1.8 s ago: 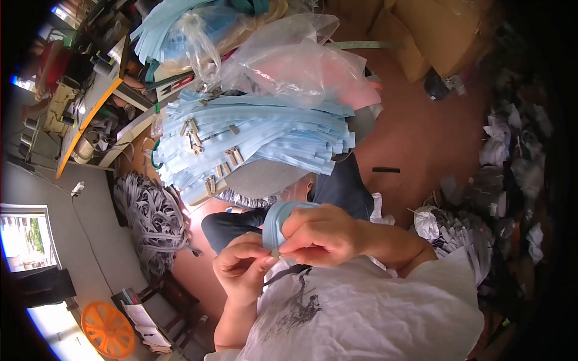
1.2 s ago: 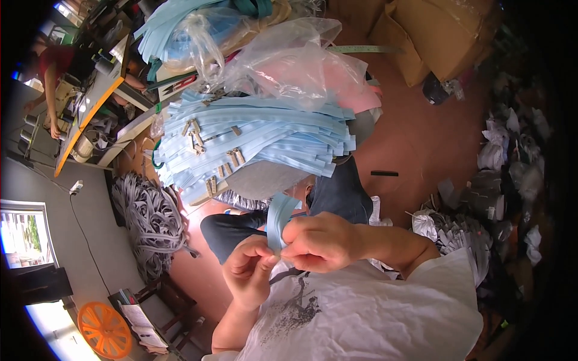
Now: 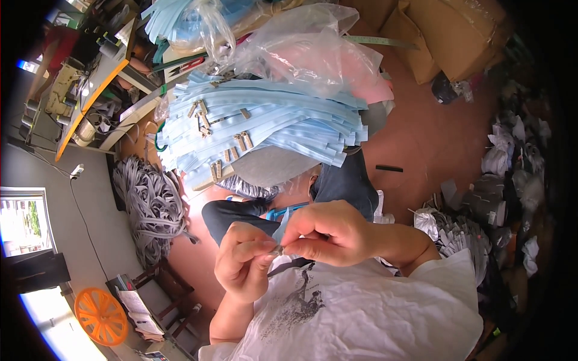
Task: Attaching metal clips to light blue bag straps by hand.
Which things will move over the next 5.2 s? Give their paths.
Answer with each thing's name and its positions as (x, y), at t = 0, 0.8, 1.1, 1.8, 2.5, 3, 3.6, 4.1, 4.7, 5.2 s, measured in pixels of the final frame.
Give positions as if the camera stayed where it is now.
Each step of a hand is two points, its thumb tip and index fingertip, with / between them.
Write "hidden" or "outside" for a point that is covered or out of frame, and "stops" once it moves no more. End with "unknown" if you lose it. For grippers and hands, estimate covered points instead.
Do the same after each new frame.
light blue zipper strap: (281, 229) (291, 225) (297, 220) (301, 225) (299, 239) hidden hidden (284, 266) (287, 242) (288, 252)
metal zipper slider clip: (277, 250) (271, 268) (273, 267) (290, 265) hidden hidden hidden hidden (281, 244) (267, 245)
left hand: (278, 249)/(269, 244) (269, 267)/(269, 256) (268, 264)/(268, 255) (293, 275)/(286, 262) (292, 270)/(288, 269) (280, 271)/(280, 268) (276, 268)/(281, 265) (249, 259)/(263, 247) (287, 248)/(280, 235) (287, 254)/(272, 233)
right hand: (291, 254)/(289, 243) (284, 270)/(289, 260) (284, 271)/(292, 258) (303, 283)/(306, 269) (301, 287)/(313, 267) (292, 293)/(300, 272) (293, 289)/(300, 275) (309, 278)/(319, 254) (296, 269)/(306, 246) (300, 258)/(305, 236)

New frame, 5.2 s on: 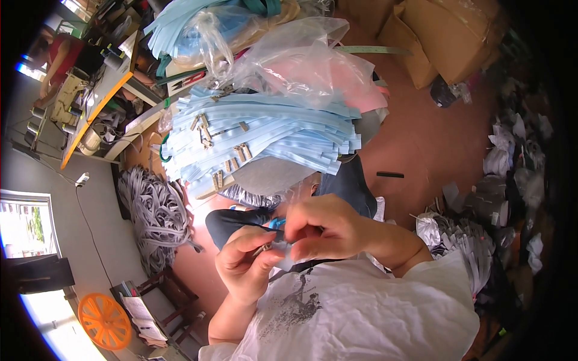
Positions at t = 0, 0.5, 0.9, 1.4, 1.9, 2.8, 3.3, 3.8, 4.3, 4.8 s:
light blue zipper strap: (283, 254) (284, 251) (284, 245) (277, 244) (278, 243) (275, 239) (272, 239) (269, 239) stops
metal zipper slider clip: (264, 248) (267, 230) (269, 216) (279, 202) (290, 217) (277, 218) stops
left hand: (282, 257)/(268, 236) (273, 235)/(272, 227) (282, 244)/(253, 213) (261, 235)/(267, 233) (261, 237)/(267, 231) (274, 245)/(266, 234) (272, 244)/(265, 232) (268, 242)/(262, 231) (269, 244)/(260, 230) (264, 241)/(255, 229)
right hand: (292, 259)/(298, 240) (282, 244)/(277, 222) (287, 218)/(264, 207) (299, 200)/(276, 198) (300, 218)/(284, 213) (287, 225)/(276, 214) (285, 228)/(275, 217) (284, 229)/(276, 222) stops

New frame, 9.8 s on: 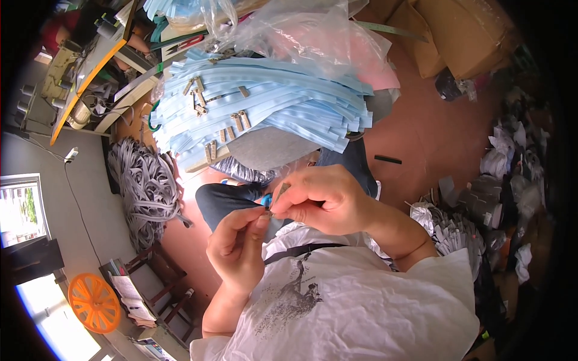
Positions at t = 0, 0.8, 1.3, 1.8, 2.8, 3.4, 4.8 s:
light blue zipper strap: (272, 227) (263, 225) (260, 216) (261, 219) (254, 214) (255, 213) (246, 206)
metal zipper slider clip: (276, 199) (279, 195) (271, 199) (271, 198) (272, 199) (273, 201) (265, 222)
left hand: (261, 220)/(259, 211) (252, 218)/(239, 205) (256, 218)/(246, 211) (257, 220)/(258, 211) (257, 222)/(258, 217) (255, 216)/(256, 215) (254, 223)/(250, 218)
right hand: (284, 213)/(281, 208) (286, 208)/(283, 205) (276, 223)/(278, 215) (277, 215)/(278, 209) (279, 212)/(272, 206) (276, 212)/(272, 209) (277, 245)/(278, 221)

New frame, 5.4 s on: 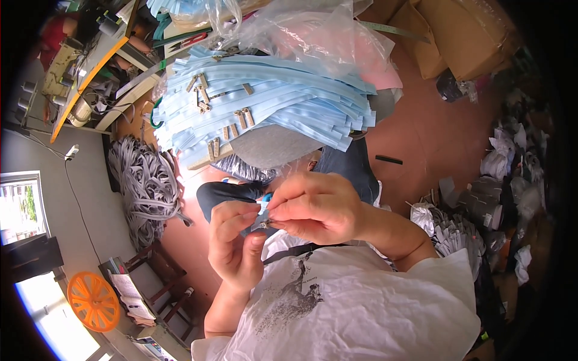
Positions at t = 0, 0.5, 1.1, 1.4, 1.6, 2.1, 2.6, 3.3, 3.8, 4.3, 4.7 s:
light blue zipper strap: (261, 217) (263, 212) (262, 212) (261, 212) (259, 213) (257, 210) (246, 205) (245, 203) (265, 221) (268, 222) (264, 215)
metal zipper slider clip: (267, 224) (265, 231) (258, 243) (269, 241) (269, 240) (262, 240) (266, 245) (265, 239) (272, 234) (274, 237) (272, 231)
left hand: (264, 227)/(253, 217) (262, 231)/(256, 230) (245, 238)/(249, 235) (263, 243)/(257, 236) (268, 246)/(260, 237) (252, 240)/(253, 236) (264, 245)/(257, 241) (258, 241)/(250, 235) (271, 234)/(259, 230) (271, 239)/(266, 238) (262, 230)/(261, 228)
right hand: (277, 226)/(277, 215) (276, 240)/(280, 226) (268, 248)/(274, 240) (270, 252)/(273, 224) (272, 255)/(275, 230) (270, 249)/(268, 233) (268, 261)/(268, 237) (268, 248)/(268, 228) (278, 251)/(278, 227) (283, 253)/(280, 234) (278, 243)/(278, 230)

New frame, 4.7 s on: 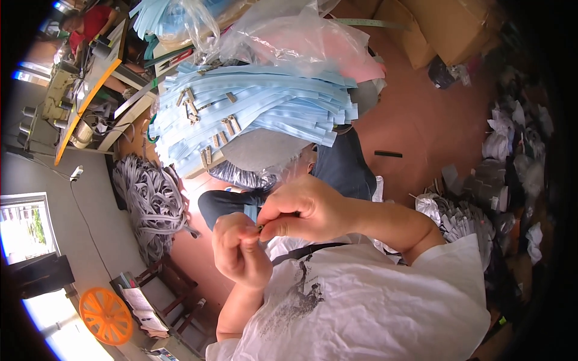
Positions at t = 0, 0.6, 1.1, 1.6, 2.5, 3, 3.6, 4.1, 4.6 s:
light blue zipper strap: (251, 214) (259, 232) (261, 230) (273, 183) (275, 186) (286, 179) (283, 176) (287, 174) (274, 198)
metal zipper slider clip: (260, 228) (263, 252) (260, 236) (278, 200) (284, 197) (282, 198) hidden hidden (276, 194)
left hand: (251, 228)/(250, 227) (259, 253)/(254, 251) (253, 236)/(253, 231) (272, 206)/(271, 201) (276, 198)/(280, 195) (270, 194)/(276, 193) (270, 194)/(274, 195) (269, 192)/(274, 193) (281, 206)/(276, 199)
right hand: (267, 240)/(266, 226) (269, 262)/(269, 249) (267, 243)/(267, 231) (285, 204)/(281, 192) (288, 199)/(288, 194) (286, 195)/(283, 189) (283, 200)/(290, 196) (284, 199)/(283, 192) (286, 196)/(282, 194)

